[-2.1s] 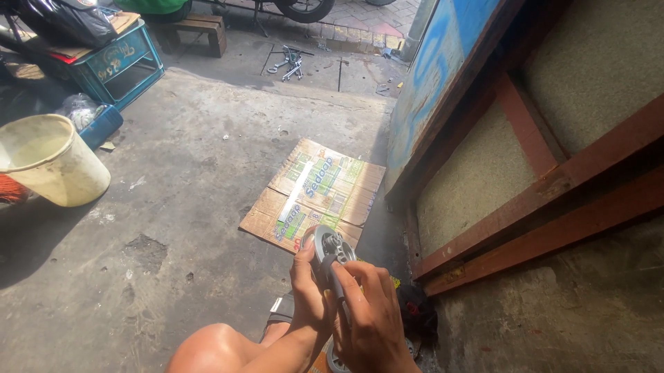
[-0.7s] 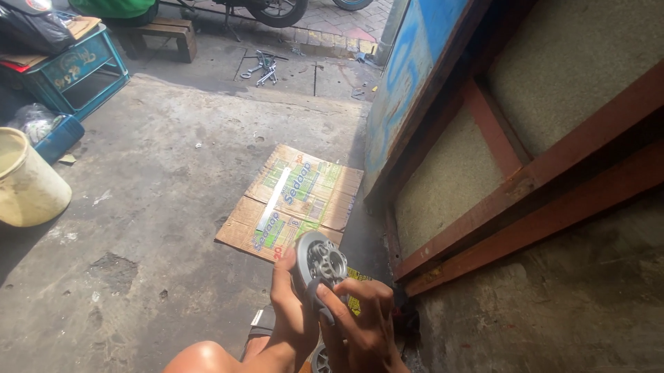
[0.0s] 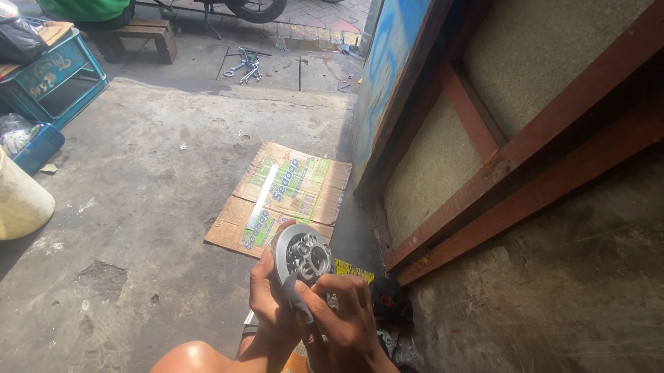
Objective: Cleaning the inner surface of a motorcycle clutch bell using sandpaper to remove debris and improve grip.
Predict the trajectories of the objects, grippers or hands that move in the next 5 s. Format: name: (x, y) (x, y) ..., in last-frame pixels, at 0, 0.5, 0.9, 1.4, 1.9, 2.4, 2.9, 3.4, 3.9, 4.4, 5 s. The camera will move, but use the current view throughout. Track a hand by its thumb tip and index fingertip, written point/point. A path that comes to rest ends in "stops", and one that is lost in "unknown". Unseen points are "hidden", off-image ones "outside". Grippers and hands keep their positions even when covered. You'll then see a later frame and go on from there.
round metal clutch assembly: (302, 261) (305, 262) (325, 277) (323, 281) (324, 278) (334, 282) (329, 285) (323, 281) (338, 293) (346, 297) (336, 296)
dark piece of sandpaper: (296, 296) (300, 290) (342, 262) (349, 274) (339, 288) (354, 293) (374, 263) (339, 270) (355, 259) (373, 254) (355, 258)
left hand: (265, 254)/(292, 224) (270, 249)/(296, 225) (300, 254)/(328, 232) (296, 251)/(336, 235) (293, 255)/(329, 229) (312, 263)/(343, 236) (295, 254)/(338, 235) (292, 251)/(331, 233) (319, 253)/(344, 255) (319, 257)/(359, 247) (315, 253)/(352, 257)
right hand: (302, 309)/(300, 282) (305, 307)/(303, 280) (359, 263)/(347, 282) (364, 279)/(355, 266) (335, 296)/(338, 290) (338, 285)/(353, 293) (380, 267)/(379, 255) (338, 299)/(330, 293) (352, 287)/(345, 268) (384, 268)/(379, 254) (355, 291)/(352, 260)

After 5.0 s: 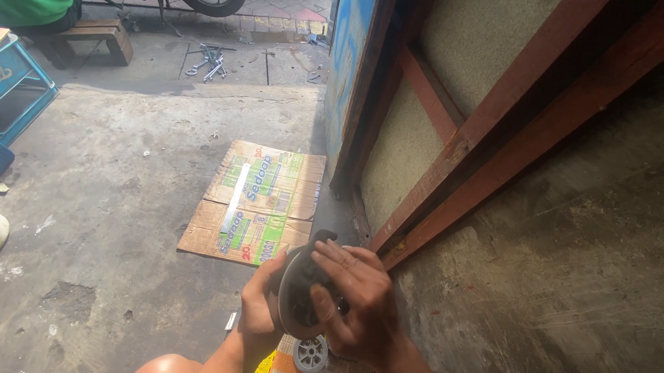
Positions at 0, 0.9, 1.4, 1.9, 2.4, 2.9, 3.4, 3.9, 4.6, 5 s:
round metal clutch assembly: (305, 293) (318, 316) (316, 331) (321, 281) (303, 269) (320, 288) (305, 270) (304, 258) (329, 294) (329, 292)
dark piece of sandpaper: (314, 254) (337, 278) (313, 301) (334, 245) (341, 282) (344, 249) (345, 253) (323, 276) (330, 240) (345, 235)
left hand: (281, 252)/(319, 252) (314, 289)/(326, 277) (326, 274)/(347, 289) (291, 239)/(331, 250) (268, 233)/(323, 229) (295, 240)/(346, 239) (270, 240)/(316, 233) (264, 244)/(310, 242) (326, 260)/(348, 261) (295, 251)/(330, 265)
right hand: (315, 289)/(312, 257) (336, 285)/(335, 278) (307, 317)/(314, 296) (343, 253)/(339, 248) (346, 297)/(340, 288) (355, 263)/(348, 249) (343, 278)/(340, 265) (313, 299)/(316, 299) (339, 273)/(336, 240) (357, 259)/(339, 243)

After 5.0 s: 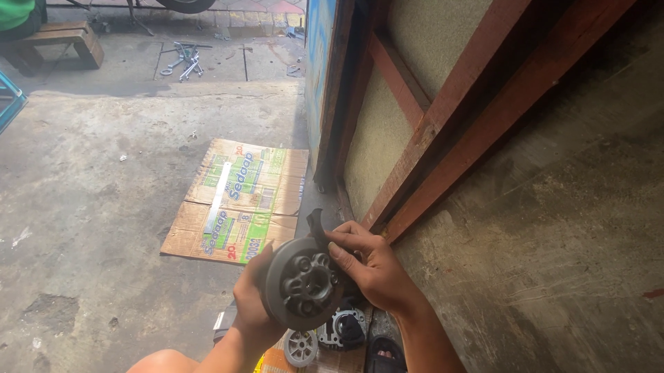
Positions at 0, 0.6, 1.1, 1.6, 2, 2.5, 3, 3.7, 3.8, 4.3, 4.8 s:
round metal clutch assembly: (305, 284) (277, 257) (291, 260) (291, 251) (301, 251) (327, 245) (308, 246) (345, 282) (345, 279) (324, 257) (309, 244)
dark piece of sandpaper: (317, 226) (312, 258) (300, 253) (278, 251) (347, 231) (319, 244) (322, 242) (348, 236) (355, 235) (359, 238) (323, 274)
left hand: (268, 245)/(305, 257) (235, 245)/(283, 233) (258, 240)/(301, 238) (263, 234)/(291, 246) (268, 224)/(306, 222) (306, 229)/(324, 242) (297, 240)/(307, 221) (325, 247)/(359, 235) (354, 282)/(355, 242) (289, 228)/(335, 221) (272, 227)/(316, 223)
right hand: (330, 249)/(313, 235) (307, 285)/(311, 287) (310, 267)/(305, 260) (291, 285)/(276, 269) (364, 243)/(361, 232) (323, 274)/(319, 262) (321, 262)/(320, 260) (357, 245)/(352, 230) (362, 242)/(357, 229) (360, 242)/(359, 243) (328, 269)/(332, 269)

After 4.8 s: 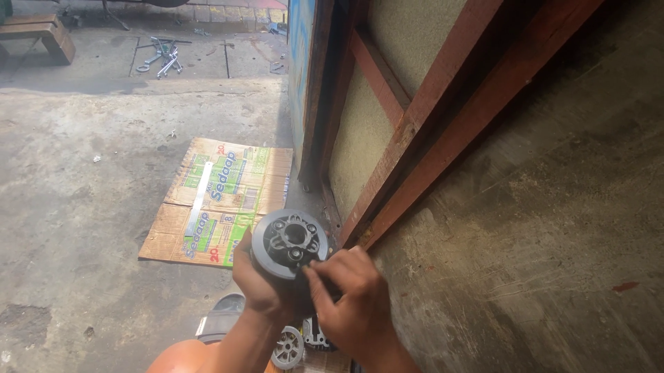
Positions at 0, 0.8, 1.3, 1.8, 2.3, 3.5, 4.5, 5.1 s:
round metal clutch assembly: (289, 245) (336, 278) (322, 271) (284, 238) (303, 249) (347, 273) (357, 270) (344, 254)
dark piece of sandpaper: (302, 276) (362, 234) (351, 239) (312, 278) (345, 246) (383, 266) (367, 241) (387, 225)
left hand: (251, 228)/(296, 223) (317, 256)/(350, 235) (290, 230)/(337, 228) (266, 227)/(311, 217) (269, 221)/(306, 210) (318, 236)/(354, 248) (356, 241)/(372, 241) (321, 224)/(348, 218)
right hand: (308, 270)/(312, 270) (366, 226)/(365, 217) (349, 238)/(339, 243) (303, 269)/(313, 290) (339, 252)/(338, 244) (386, 276)/(385, 276) (374, 248)/(371, 239) (389, 240)/(388, 221)

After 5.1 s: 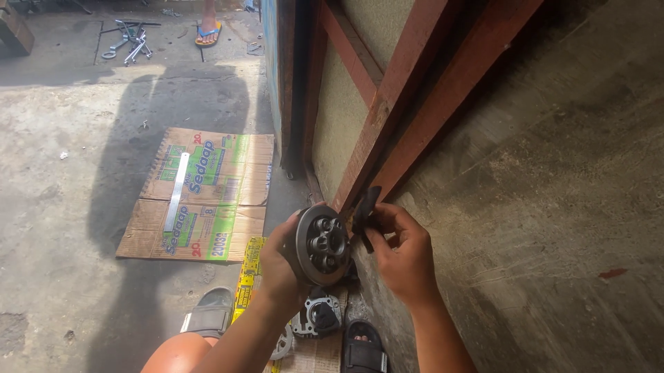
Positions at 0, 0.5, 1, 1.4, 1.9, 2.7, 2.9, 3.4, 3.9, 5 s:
round metal clutch assembly: (320, 246) (325, 255) (329, 258) (327, 258) (320, 250) (321, 256) (325, 264) (328, 284) (318, 259) (303, 232)
dark piece of sandpaper: (364, 212) (367, 227) (365, 234) (360, 235) (358, 233) (354, 220) (357, 245) (351, 253) (348, 224) (307, 250)
left hand: (294, 216)/(323, 207) (300, 232)/(344, 213) (312, 233)/(352, 217) (311, 230)/(347, 214) (300, 219)/(330, 210) (298, 223)/(326, 229) (305, 228)/(335, 238) (329, 237)/(342, 257) (299, 222)/(322, 226) (282, 211)/(300, 223)
right hand: (367, 228)/(365, 209) (378, 228)/(363, 213) (363, 225)/(358, 222) (366, 221)/(367, 220) (372, 217)/(367, 232) (380, 223)/(370, 211) (356, 242)/(352, 229) (341, 253)/(342, 248) (347, 239)/(343, 235) (310, 256)/(309, 242)

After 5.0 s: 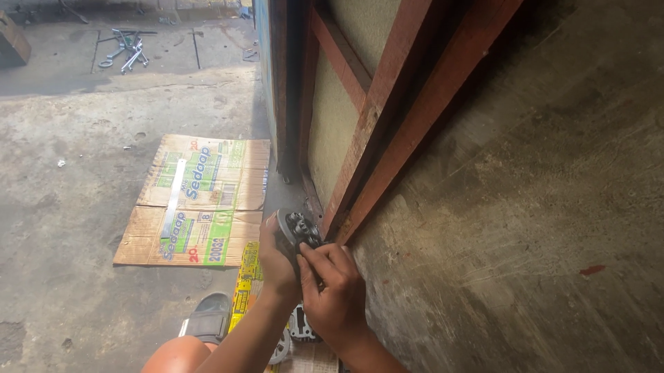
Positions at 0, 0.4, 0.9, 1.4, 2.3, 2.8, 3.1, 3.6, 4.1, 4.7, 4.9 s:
round metal clutch assembly: (297, 234) (303, 225) (319, 253) (288, 232) (310, 228) (310, 247) (283, 225) (298, 228) (324, 257) (292, 237) (297, 236)
dark piece of sandpaper: (300, 252) (299, 243) (336, 225) (319, 240) (318, 238) (344, 219) (302, 255) (290, 259) (339, 218) (325, 238) (317, 260)
left hand: (275, 214)/(294, 225) (291, 221)/(300, 211) (308, 231)/(326, 212) (252, 217)/(285, 208) (308, 232)/(315, 205) (277, 218)/(310, 204) (247, 218)/(275, 206) (270, 219)/(286, 195) (313, 242)/(334, 213) (256, 220)/(289, 215) (264, 219)/(294, 207)
right hand: (303, 258)/(302, 244) (303, 262)/(299, 237) (343, 227)/(322, 240) (320, 254)/(319, 248) (321, 256)/(319, 234) (347, 232)/(332, 229) (309, 272)/(303, 259) (294, 272)/(292, 256) (346, 228)/(329, 234) (328, 254)/(324, 255) (328, 268)/(331, 292)

